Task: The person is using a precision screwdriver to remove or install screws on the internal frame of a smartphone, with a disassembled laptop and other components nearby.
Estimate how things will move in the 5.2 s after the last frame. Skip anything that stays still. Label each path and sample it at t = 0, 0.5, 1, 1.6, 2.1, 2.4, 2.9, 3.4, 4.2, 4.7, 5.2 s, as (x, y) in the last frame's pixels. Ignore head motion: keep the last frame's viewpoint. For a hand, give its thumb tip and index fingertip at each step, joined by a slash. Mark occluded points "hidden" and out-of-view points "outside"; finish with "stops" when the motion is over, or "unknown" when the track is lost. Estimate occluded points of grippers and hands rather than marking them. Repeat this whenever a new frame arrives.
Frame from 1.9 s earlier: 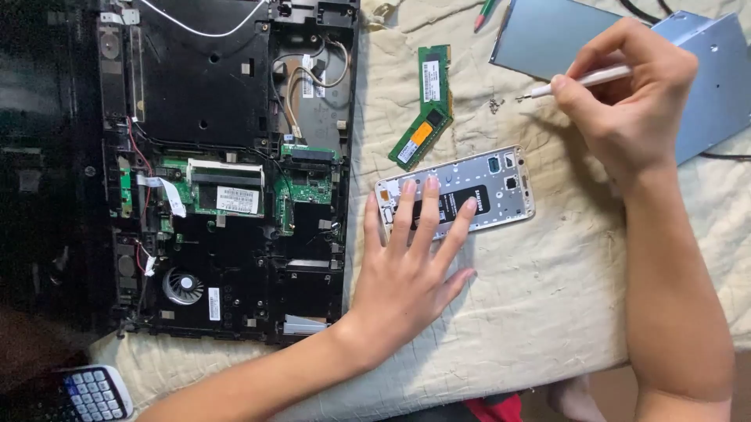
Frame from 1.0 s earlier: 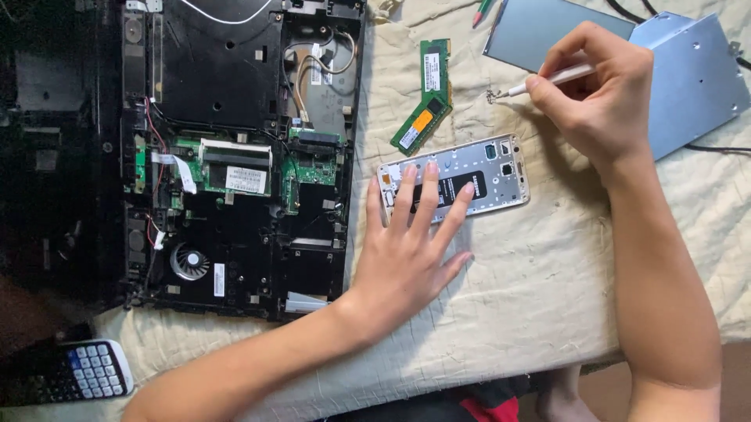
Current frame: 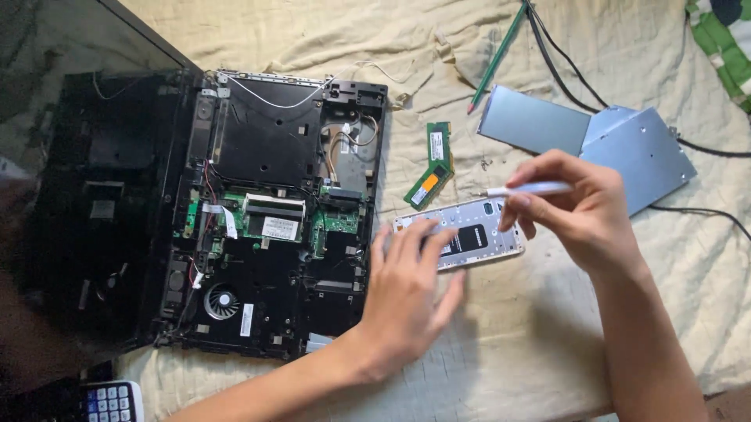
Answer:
white precision screwdriver: (524, 190) (516, 220) (507, 225) (502, 225) (503, 227) (505, 225) (504, 227) (497, 227) (500, 233) (508, 225) (497, 198)
left hand: (460, 277)/(449, 231) (447, 245)/(443, 223) (445, 244)/(442, 233) (441, 238)/(437, 233) (444, 241)/(439, 236) (444, 237)/(439, 235) (437, 244)/(438, 234) (439, 247)/(442, 241) (441, 241)/(441, 239) (450, 252)/(429, 195) (445, 262)/(447, 214)
right hand: (514, 203)/(516, 184) (508, 232)/(509, 214) (496, 240)/(499, 222) (492, 239)/(493, 221) (491, 243)/(494, 225) (494, 241)/(497, 223) (494, 241)/(496, 223) (498, 224)/(491, 225) (498, 241)/(499, 227) (503, 231)/(505, 217) (478, 199)/(483, 196)

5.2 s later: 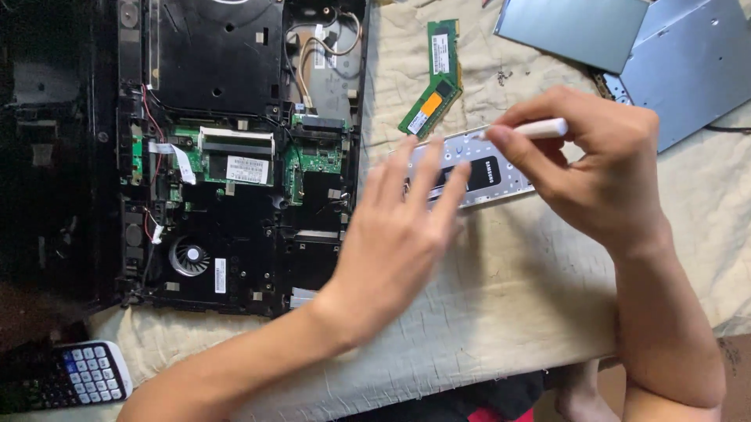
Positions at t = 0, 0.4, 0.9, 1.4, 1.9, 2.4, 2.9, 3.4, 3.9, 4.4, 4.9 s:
white precision screwdriver: (523, 131) (513, 122) (500, 123) (498, 124) (488, 125) (483, 115) (492, 127) (482, 128) (490, 126) (476, 132) (469, 124)
left hand: (453, 215)/(457, 155) (474, 245)/(454, 170) (473, 245)/(456, 174) (474, 246)/(458, 174) (474, 245)/(455, 175) stops
right hand: (496, 133)/(505, 129) (481, 114)/(499, 119) (472, 117)/(487, 119) (470, 117)/(486, 121) (478, 118)/(482, 102) (486, 116)/(485, 95) (467, 123)/(483, 89) (477, 134)/(467, 104) (480, 123)/(471, 97) (456, 128)/(464, 110) (452, 114)/(468, 105)

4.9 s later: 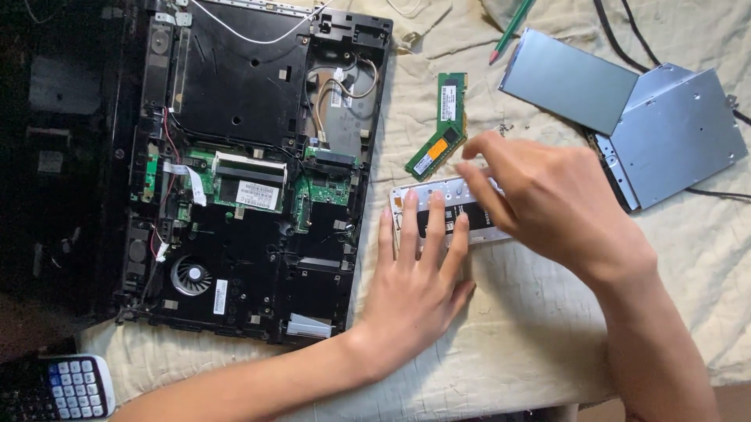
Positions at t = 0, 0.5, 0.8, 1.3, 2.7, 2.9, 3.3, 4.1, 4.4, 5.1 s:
white precision screwdriver: (483, 171) (491, 167) (488, 173) (489, 166) (588, 108) (597, 96) (561, 114) (552, 121) (558, 123) (538, 165)
left hand: (474, 281)/(461, 214) (474, 279)/(462, 213) (475, 284)/(464, 216) (477, 281)/(463, 220) (472, 282)/(458, 218) (472, 284)/(460, 215) (470, 286)/(463, 215) (469, 287)/(465, 218) (470, 289)/(464, 218) (453, 251)/(454, 223)
right hand: (469, 160)/(483, 153) (485, 163)/(496, 170) (482, 184)/(497, 175) (483, 171)/(488, 168) (560, 93)/(578, 101) (574, 79)/(595, 78) (537, 113)/(558, 90) (539, 111)/(542, 101) (546, 110)/(551, 105) (515, 153)/(526, 143)

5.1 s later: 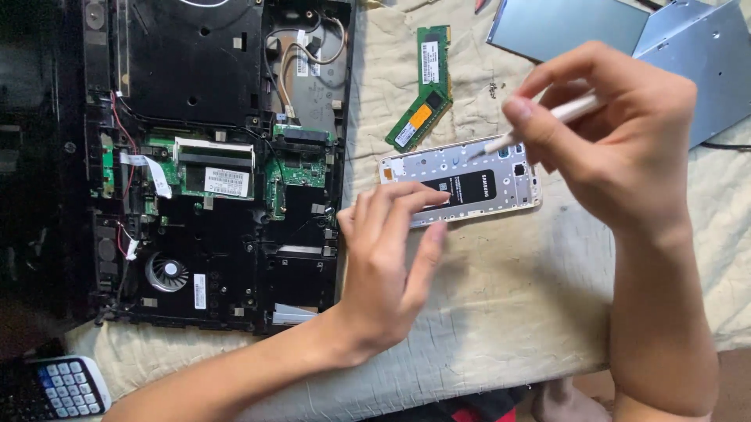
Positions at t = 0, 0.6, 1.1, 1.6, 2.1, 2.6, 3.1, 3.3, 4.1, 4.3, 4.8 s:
white precision screwdriver: (540, 124) (509, 170) (497, 170) (489, 160) (475, 172) (469, 171) (477, 180) (485, 188) (495, 189) (499, 159) (487, 133)
left hand: (442, 232)/(443, 198) (442, 224)/(445, 216) (431, 220)/(441, 215) (407, 195)/(431, 183) (403, 193)/(427, 200) (399, 196)/(423, 193) (403, 211)/(419, 200) (423, 224)/(436, 213) (439, 225)/(449, 193) (393, 209)/(409, 156) (460, 251)/(457, 185)
right hand: (513, 111)/(526, 97) (474, 170)/(485, 149) (471, 168)/(477, 150) (468, 174)/(467, 160) (462, 181)/(466, 166) (465, 176)/(464, 164) (465, 180)/(464, 168) (481, 192)/(482, 184) (475, 197)/(479, 186) (470, 173)/(476, 150) (478, 135)/(469, 74)

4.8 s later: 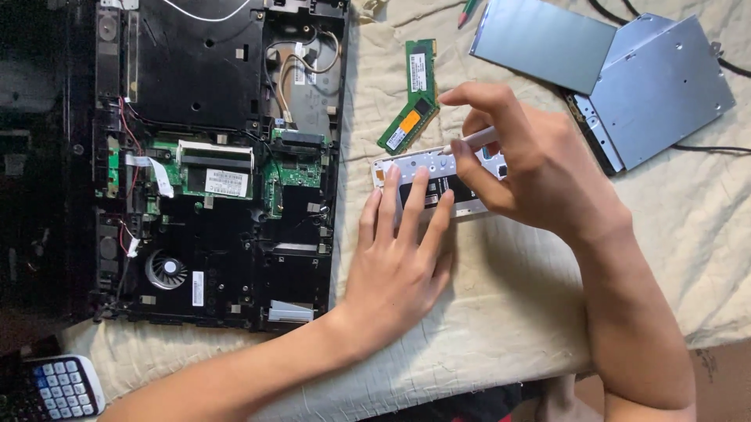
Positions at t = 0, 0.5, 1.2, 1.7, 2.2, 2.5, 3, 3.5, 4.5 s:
white precision screwdriver: (472, 142) (464, 143) (461, 145) (463, 143) (460, 143) (460, 143) (459, 143) (454, 147) (427, 138)
right hand: (464, 144)/(454, 91) (456, 146)/(444, 103) (455, 148)/(444, 103) (455, 145)/(444, 103) (453, 145)/(443, 109) (451, 144)/(442, 108) (440, 145)/(440, 120) (449, 151)/(448, 136) (431, 132)/(453, 149)

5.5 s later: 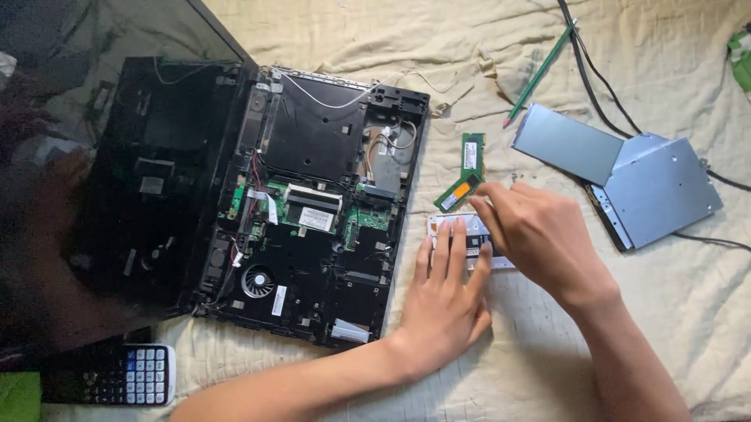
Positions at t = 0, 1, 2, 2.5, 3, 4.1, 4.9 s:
white precision screwdriver: (483, 202) (479, 191) (472, 190) (477, 196) (483, 203) (562, 183) (558, 177)
left hand: (486, 304)/(484, 244) (484, 290)/(481, 233) (479, 291)/(482, 233) (479, 290)/(480, 235) (478, 292)/(479, 234) (483, 303)/(488, 242) (483, 306)/(487, 245)
right hand: (481, 200)/(492, 202) (478, 198)/(479, 182) (471, 193)/(485, 193) (480, 208)/(483, 195) (474, 207)/(487, 202) (538, 186)/(549, 182) (537, 177)/(546, 169)

